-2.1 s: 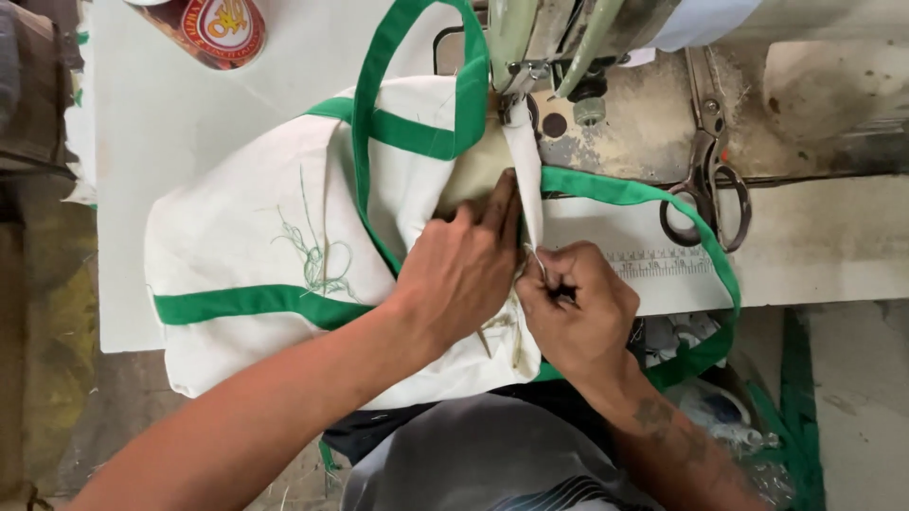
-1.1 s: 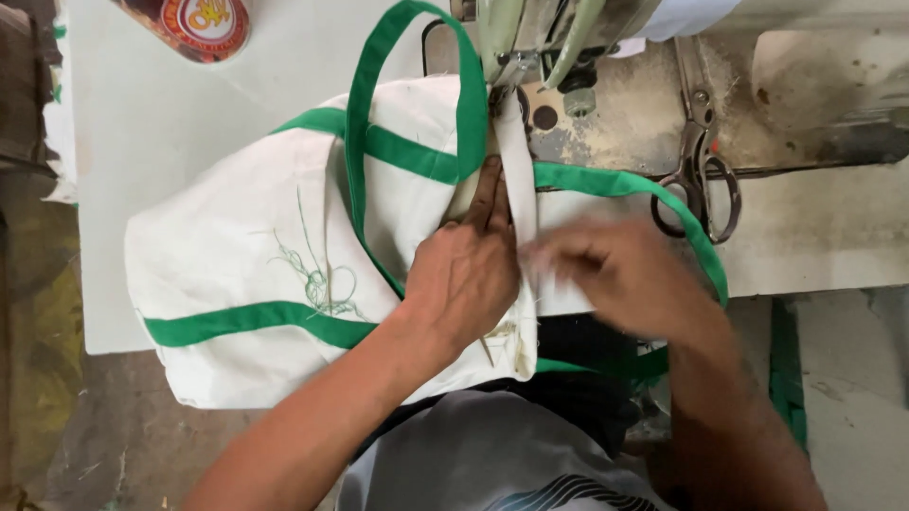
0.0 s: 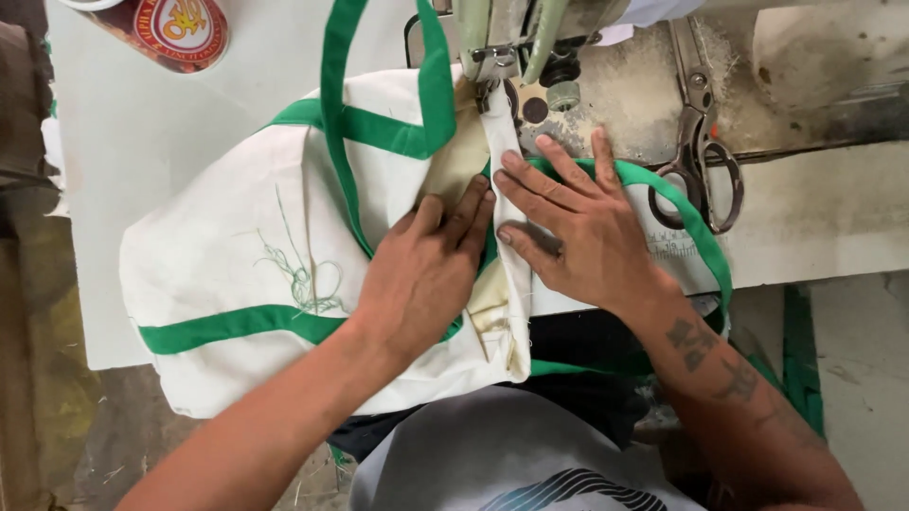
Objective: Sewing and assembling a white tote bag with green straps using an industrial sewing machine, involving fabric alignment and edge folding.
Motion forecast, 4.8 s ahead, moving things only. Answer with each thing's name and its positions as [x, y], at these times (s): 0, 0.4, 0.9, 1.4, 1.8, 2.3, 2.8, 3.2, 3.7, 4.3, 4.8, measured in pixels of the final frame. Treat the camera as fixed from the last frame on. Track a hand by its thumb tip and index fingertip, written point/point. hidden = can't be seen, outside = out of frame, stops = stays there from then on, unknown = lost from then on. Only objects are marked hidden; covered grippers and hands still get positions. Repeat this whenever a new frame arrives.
white tote bag with green straps: [330, 238] [330, 241] [360, 250] [365, 252] [363, 244] [339, 227] [317, 235] [314, 243] [316, 237] [322, 242] [323, 242]
left hand: [462, 242]/[487, 191] [445, 230]/[458, 209] [370, 147]/[362, 128] [359, 139]/[366, 177] [394, 167]/[374, 129] [482, 248]/[495, 190] [464, 256]/[477, 193] [481, 261]/[479, 184] [471, 258]/[479, 188] [464, 256]/[476, 191] [465, 274]/[487, 211]
right hand: [501, 230]/[495, 177] [501, 240]/[490, 198] [505, 237]/[493, 198] [504, 235]/[497, 197] [501, 237]/[490, 197] [513, 239]/[520, 188] [503, 284]/[518, 275] [500, 312]/[514, 290] [513, 321]/[511, 296] [509, 309]/[503, 286] [503, 325]/[502, 288]

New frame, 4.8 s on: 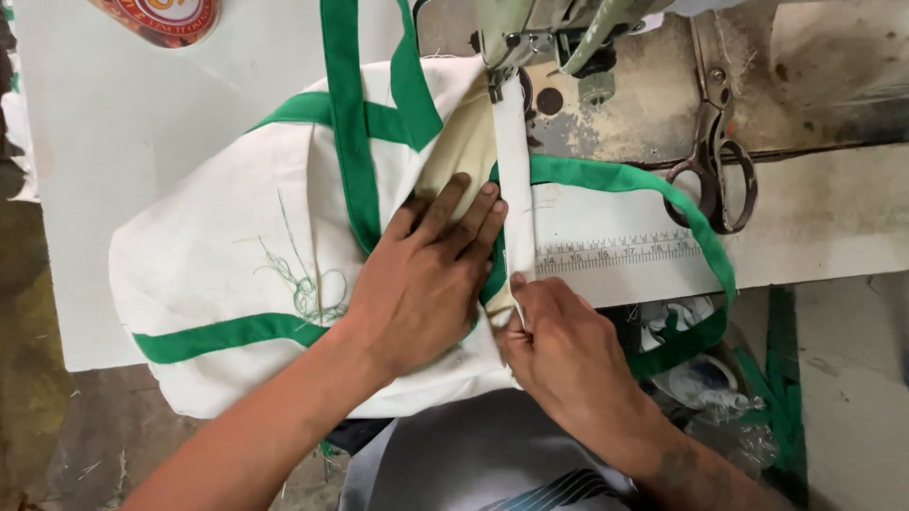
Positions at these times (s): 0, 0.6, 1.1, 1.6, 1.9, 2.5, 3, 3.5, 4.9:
white tote bag with green straps: [327, 238] [326, 237] [325, 234] [340, 251] [366, 244] [364, 247] [346, 233] [333, 238] [328, 223]
left hand: [478, 274]/[502, 208] [500, 283]/[502, 198] [492, 284]/[506, 206] [468, 184]/[418, 134] [414, 159]/[384, 170] [401, 144]/[375, 181] [508, 228]/[501, 196] [503, 244]/[493, 204] [498, 231]/[500, 162]
right hand: [513, 326]/[512, 287] [551, 234]/[547, 203] [508, 250]/[505, 180] [512, 254]/[501, 192] [518, 251]/[513, 191] [517, 250]/[511, 192] [514, 249]/[507, 192] [509, 256]/[509, 182] [507, 237]/[501, 154]

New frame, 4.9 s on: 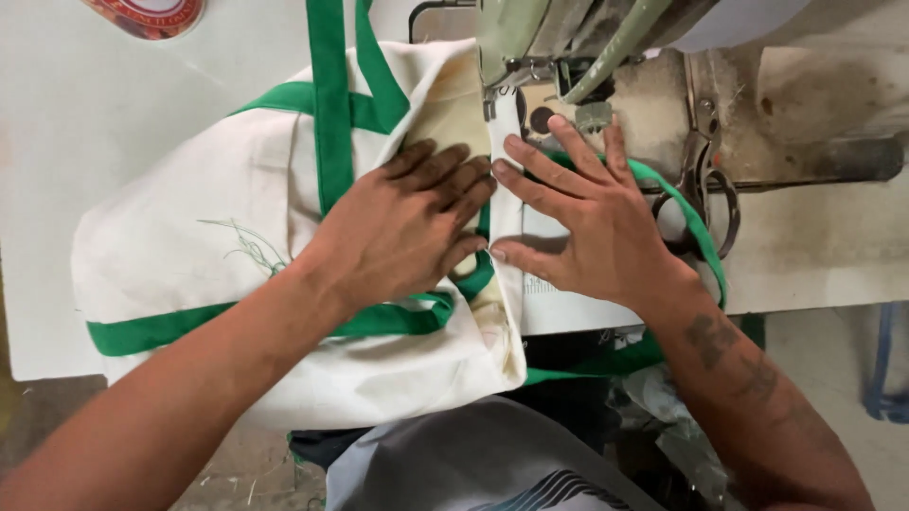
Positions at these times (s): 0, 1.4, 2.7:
white tote bag with green straps: [310, 230] [296, 219] [296, 200]
left hand: [486, 247]/[491, 176] [483, 232]/[487, 157] [488, 196]/[485, 121]
right hand: [495, 252]/[494, 168] [512, 318]/[515, 303] [497, 194]/[495, 121]

